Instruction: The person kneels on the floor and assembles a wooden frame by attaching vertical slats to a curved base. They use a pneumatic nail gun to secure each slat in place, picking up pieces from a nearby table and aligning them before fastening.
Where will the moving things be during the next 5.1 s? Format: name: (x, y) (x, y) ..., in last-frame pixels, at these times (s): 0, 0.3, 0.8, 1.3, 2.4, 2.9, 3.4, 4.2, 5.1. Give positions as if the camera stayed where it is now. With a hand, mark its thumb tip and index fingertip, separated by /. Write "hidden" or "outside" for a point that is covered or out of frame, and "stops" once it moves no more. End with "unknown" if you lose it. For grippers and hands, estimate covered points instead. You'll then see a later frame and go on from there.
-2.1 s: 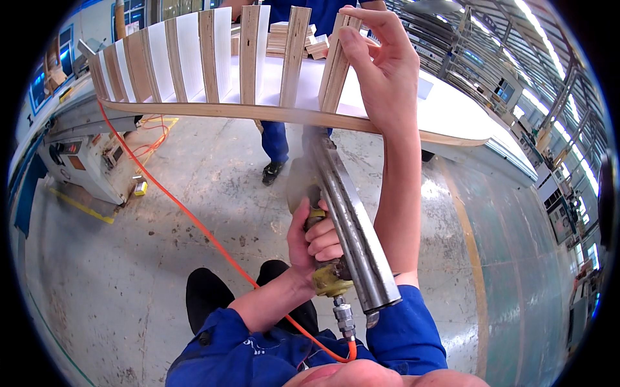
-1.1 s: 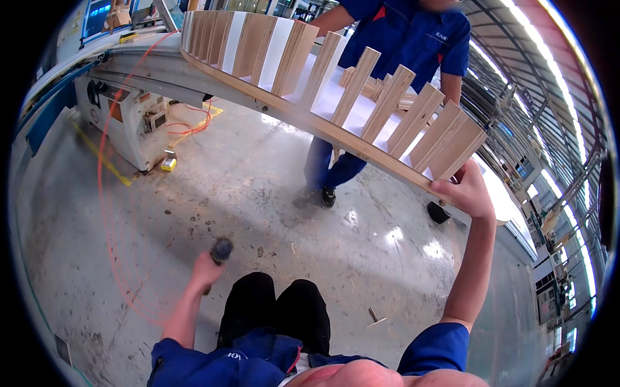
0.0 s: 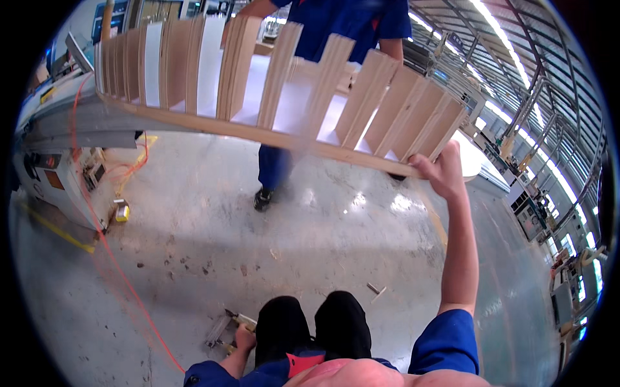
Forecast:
yellow pneumatic nail gun: (231, 331) (246, 325) stops
white-faced plywood slat: hidden hidden hidden hidden (390, 97) (445, 125) (438, 130) (444, 135) (446, 138)
white-faced plywood slat: (449, 138) (449, 138) (449, 138) (432, 128) hidden hidden (471, 161) stops
left hand: (251, 332)/(246, 327) (251, 264)/(249, 262) (378, 164)/(395, 146) (372, 166)/(394, 147) (375, 168)/(394, 152) (375, 170)/(391, 153) (376, 169)/(392, 150) (377, 168)/(394, 153) (382, 171)/(396, 158)
right hand: (406, 158)/(411, 147) (402, 175)/(422, 163) (418, 184)/(428, 178) (437, 130)/(434, 119) (383, 88)/(383, 87) (458, 155)/(437, 121) (439, 157)/(427, 120) (435, 174)/(422, 157) (435, 185)/(423, 147)

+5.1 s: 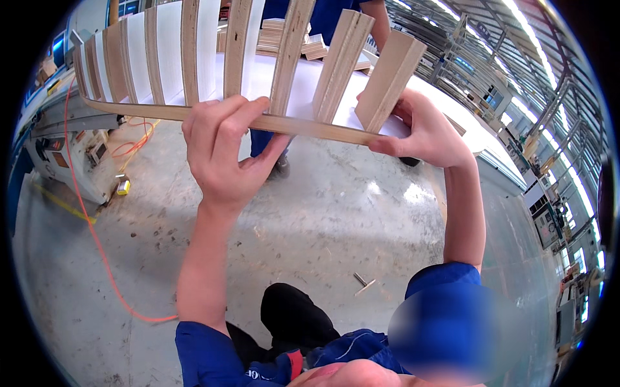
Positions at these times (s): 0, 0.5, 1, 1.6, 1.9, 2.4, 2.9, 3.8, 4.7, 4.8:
white-faced plywood slat: (389, 82) (386, 80) (388, 76) (372, 77) (373, 76) (372, 77) (376, 81) (371, 76) stops
right hand: (370, 148)/(362, 99) (432, 60)/(374, 66) (407, 75)/(369, 67) (353, 129)/(354, 111) (355, 130)/(354, 112) (354, 134)/(353, 108) (422, 31)/(415, 6) (349, 134)/(348, 100) (352, 130)/(352, 111) (353, 130)/(352, 111)

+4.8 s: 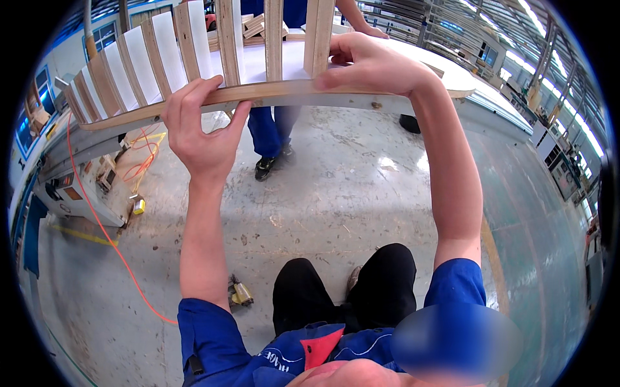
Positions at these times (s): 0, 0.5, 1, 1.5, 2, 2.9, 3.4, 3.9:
left hand: (245, 102)/(219, 80) (244, 102)/(219, 81) (244, 98)/(220, 76) (243, 99)/(219, 77) (243, 99)/(219, 78) (244, 102)/(219, 81) (236, 101)/(216, 80) (212, 258)/(209, 257)
right hand: (315, 87)/(316, 73) (314, 89)/(315, 73) outside outside outside outside outside (361, 7)/(356, 0)

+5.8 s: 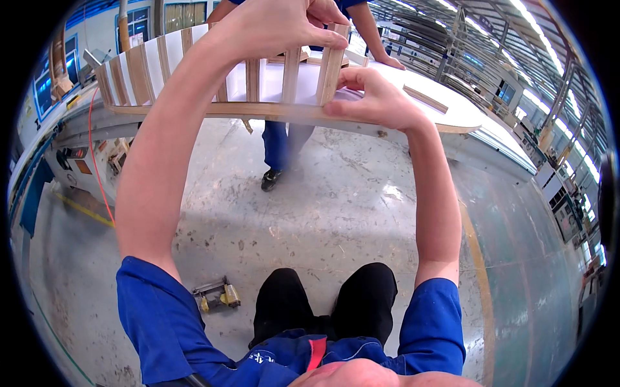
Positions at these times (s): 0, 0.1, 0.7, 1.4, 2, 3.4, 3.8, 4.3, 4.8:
left hand: (344, 41)/(339, 24) (344, 41)/(339, 22) (340, 38)/(335, 20) (337, 42)/(332, 26) (340, 40)/(329, 20) (303, 117)/(318, 108) (300, 120)/(317, 107) (265, 172)/(271, 166) (223, 318)/(217, 304)
right hand: (327, 111)/(327, 94) (327, 110)/(327, 94) (326, 109)/(328, 96) (344, 27)/(344, 17) (342, 33)/(342, 27) (334, 25)/(334, 19) (339, 25)/(336, 21) (349, 21)/(339, 13) (347, 26)/(337, 21)

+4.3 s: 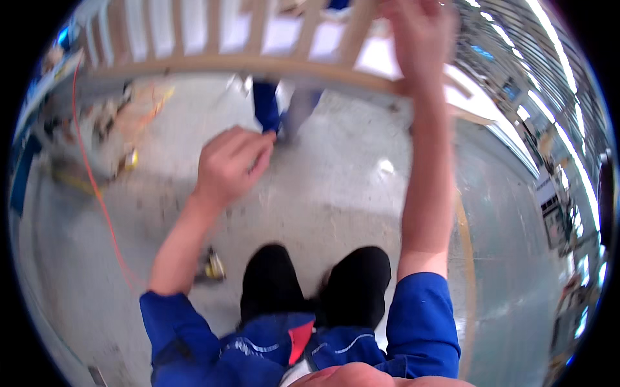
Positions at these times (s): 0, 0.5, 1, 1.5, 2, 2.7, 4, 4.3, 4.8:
yellow pneumatic nail gun: (211, 266) (211, 266) (209, 266) (239, 273) (287, 176) (338, 174) (349, 181) (352, 184) (358, 191)
white-faced plywood slat: (356, 29) (359, 35) (362, 40) (355, 29) (358, 27) (352, 50) (355, 37) stops
left hand: (263, 144)/(271, 138) (210, 292)/(204, 277) (214, 289)/(209, 273) (240, 284)/(236, 280) (258, 174)/(271, 165) (304, 145)/(319, 144) (309, 151)/(323, 156) (308, 155)/(305, 191) (308, 162)/(339, 154)

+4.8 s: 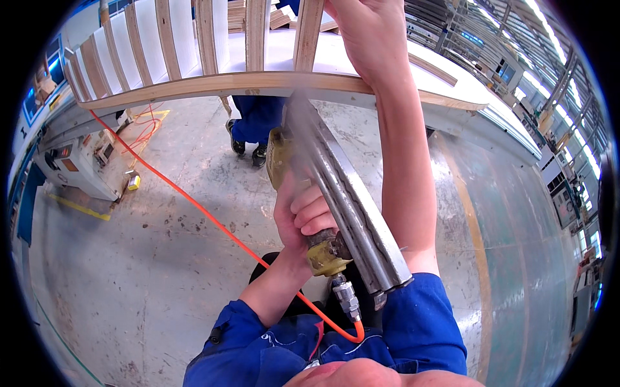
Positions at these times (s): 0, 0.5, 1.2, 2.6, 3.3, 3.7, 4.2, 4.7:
yellow pneumatic nail gun: (320, 198) (323, 201) (252, 223) (238, 291) stops
white-faced plywood slat: (308, 31) (309, 29) (314, 16) (305, 14) stops
left hand: (286, 169)/(314, 158) (293, 173)/(292, 214) (247, 207)/(256, 205) (295, 299)/(297, 301) (194, 289)/(199, 280) (222, 99)/(199, 70) (233, 95)/(206, 70) (238, 95)/(217, 67)
right hand: outside outside (305, 74)/(314, 27) (285, 87)/(323, 65) (318, 74)/(320, 72) (319, 74)/(321, 76) (315, 80)/(318, 80) (319, 81)/(324, 74)

